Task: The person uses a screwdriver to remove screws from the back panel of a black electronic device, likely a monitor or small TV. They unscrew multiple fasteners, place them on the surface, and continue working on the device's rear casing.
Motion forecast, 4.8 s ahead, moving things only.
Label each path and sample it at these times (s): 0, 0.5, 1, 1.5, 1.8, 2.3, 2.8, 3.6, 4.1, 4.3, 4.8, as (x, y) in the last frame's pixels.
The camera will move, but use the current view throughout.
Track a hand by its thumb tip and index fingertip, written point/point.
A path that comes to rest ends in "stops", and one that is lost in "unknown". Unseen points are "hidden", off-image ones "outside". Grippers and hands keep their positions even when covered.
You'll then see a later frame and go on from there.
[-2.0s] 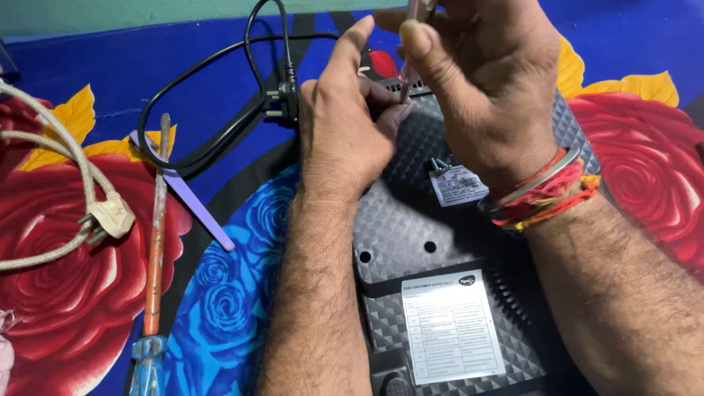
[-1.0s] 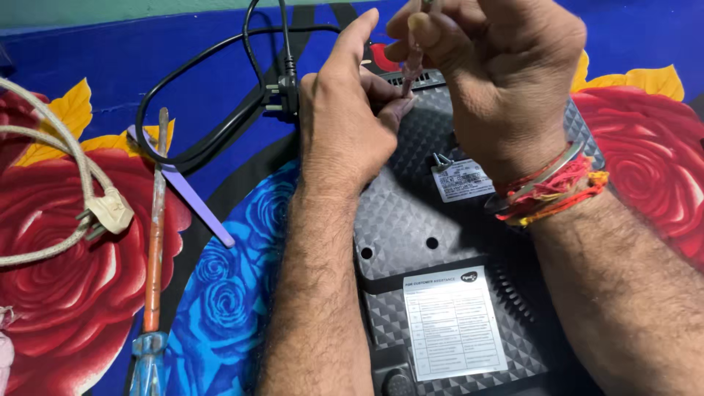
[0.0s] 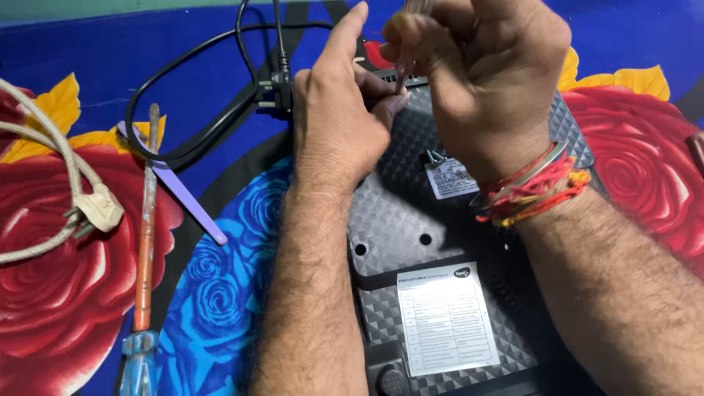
left hand: (400, 101)/(360, 2) (399, 99)/outside (402, 100)/(362, 4) (401, 98)/outside (403, 100)/(363, 2) (406, 95)/outside (403, 98)/(363, 4) (404, 95)/(373, 2) (405, 97)/(374, 1) (406, 97)/outside (406, 92)/(377, 15)
right hand: (417, 12)/(416, 25) (416, 16)/(411, 35) (419, 9)/(419, 35) (423, 12)/(412, 25) (412, 12)/(410, 33) (416, 11)/(406, 18) (411, 18)/(410, 30) (417, 21)/(410, 31) (422, 31)/(415, 52) (438, 16)/(427, 42) (420, 26)/(416, 47)

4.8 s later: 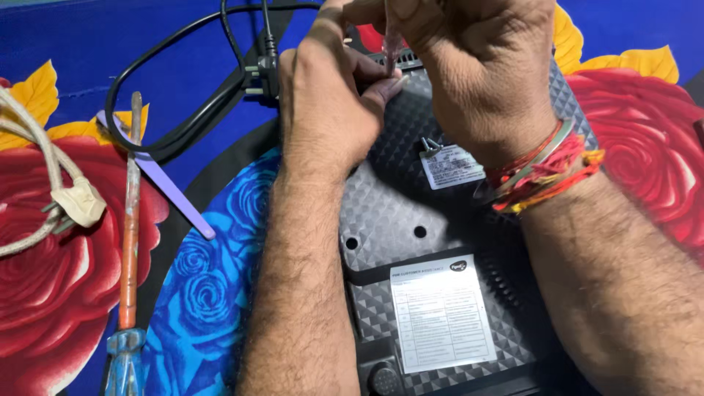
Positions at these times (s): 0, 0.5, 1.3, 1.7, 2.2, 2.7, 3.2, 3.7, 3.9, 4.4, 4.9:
left hand: (394, 79)/outside (392, 83)/outside (390, 88)/outside (390, 81)/outside (392, 86)/outside (393, 81)/outside (398, 84)/outside (397, 81)/outside (398, 83)/outside (395, 77)/(363, 16) (391, 83)/outside
right hand: (404, 6)/(400, 30) outside/(399, 9) outside/(404, 7) (408, 1)/(392, 17) (409, 3)/(401, 27) (433, 2)/(408, 16) (409, 2)/(401, 11) outside/(403, 24) outside/(408, 24) (408, 17)/(395, 36) outside/(397, 10)

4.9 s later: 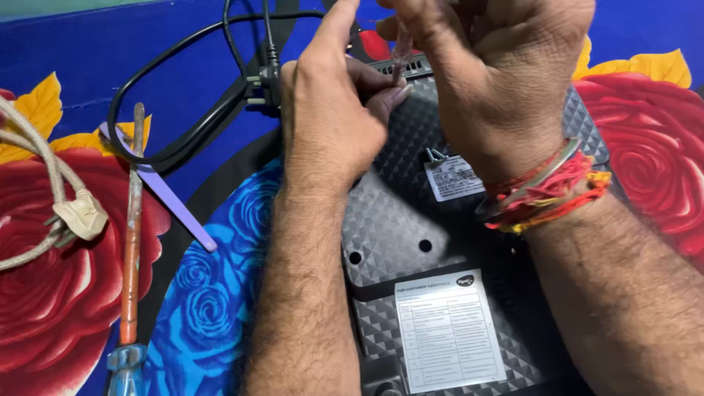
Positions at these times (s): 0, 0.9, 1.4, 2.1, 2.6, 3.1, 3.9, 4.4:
clear-handled tester screwdriver: (403, 38) (389, 46) (392, 46) (392, 50) stops
left hand: (401, 92)/outside (393, 92)/outside (391, 92)/outside (397, 86)/(363, 31) (401, 91)/(366, 22) (395, 87)/(362, 45) (396, 90)/(366, 25) (399, 86)/(366, 34)
right hand: (420, 5)/(408, 21) (404, 5)/(399, 31) (403, 17)/(398, 46) (419, 20)/(400, 43) unknown

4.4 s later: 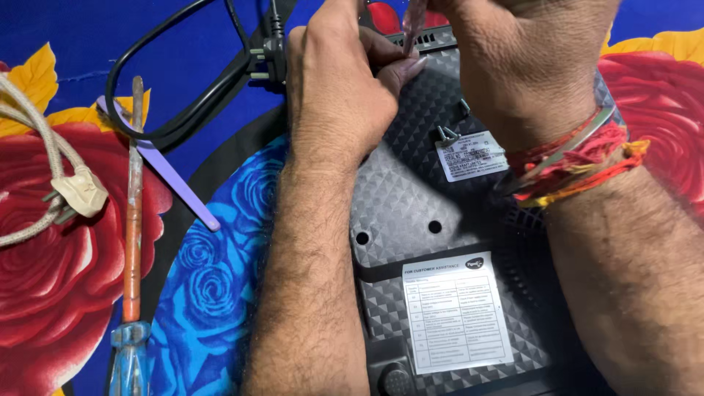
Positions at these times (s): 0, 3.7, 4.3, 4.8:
clear-handled tester screwdriver: (415, 20) (430, 16) (424, 19) (426, 20)
left hand: (414, 61)/(381, 3) (417, 67)/outside (417, 65)/outside (416, 66)/outside
right hand: outside outside outside/(448, 1) unknown

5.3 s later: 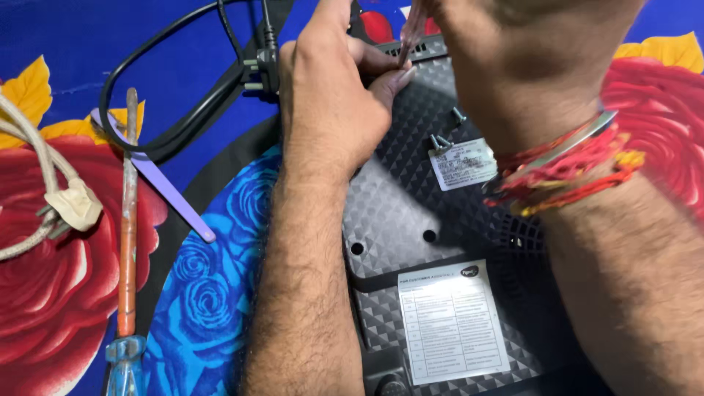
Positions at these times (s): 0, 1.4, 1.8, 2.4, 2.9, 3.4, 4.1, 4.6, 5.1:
clear-handled tester screwdriver: (414, 26) outside outside outside outside outside (574, 59) (541, 67) (515, 80)
small silver screw: (459, 116) (459, 116) (459, 116) (459, 116) (459, 116) (459, 116) (459, 116) (478, 102) hidden
left hand: (403, 74)/outside (393, 85)/outside (391, 83)/outside (395, 69)/outside (422, 99)/outside (405, 77)/outside (373, 52)/outside (344, 54)/outside (319, 62)/outside
right hand: outside outside outside outside outside outside (537, 79)/(546, 74) (509, 91)/(523, 83) (511, 107)/(511, 85)

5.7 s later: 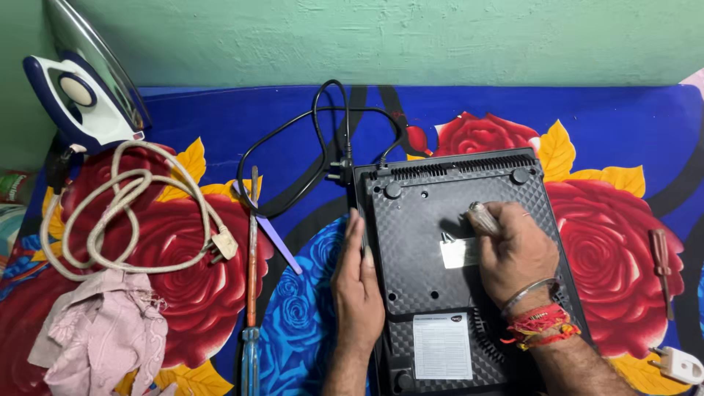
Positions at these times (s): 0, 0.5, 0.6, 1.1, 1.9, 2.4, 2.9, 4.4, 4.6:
clear-handled tester screwdriver: (485, 220) (491, 225) (492, 224) (518, 238) (410, 310) (395, 305) (402, 302) (402, 294) (408, 309)
left hand: (365, 251)/(357, 216) (359, 258)/(350, 230) (362, 258)/(342, 231) (372, 276)/(356, 249) (367, 277)/(356, 251) (368, 281)/(357, 253) (369, 282)/(356, 254) (376, 271)/(359, 249) (334, 238)/(325, 217)
right hand: (479, 226)/(486, 213) (490, 237)/(490, 216) (492, 237)/(490, 216) (495, 238)/(499, 233) (422, 312)/(405, 289) (402, 308)/(400, 296) (409, 314)/(404, 298) (405, 307)/(398, 286) (412, 316)/(396, 292)

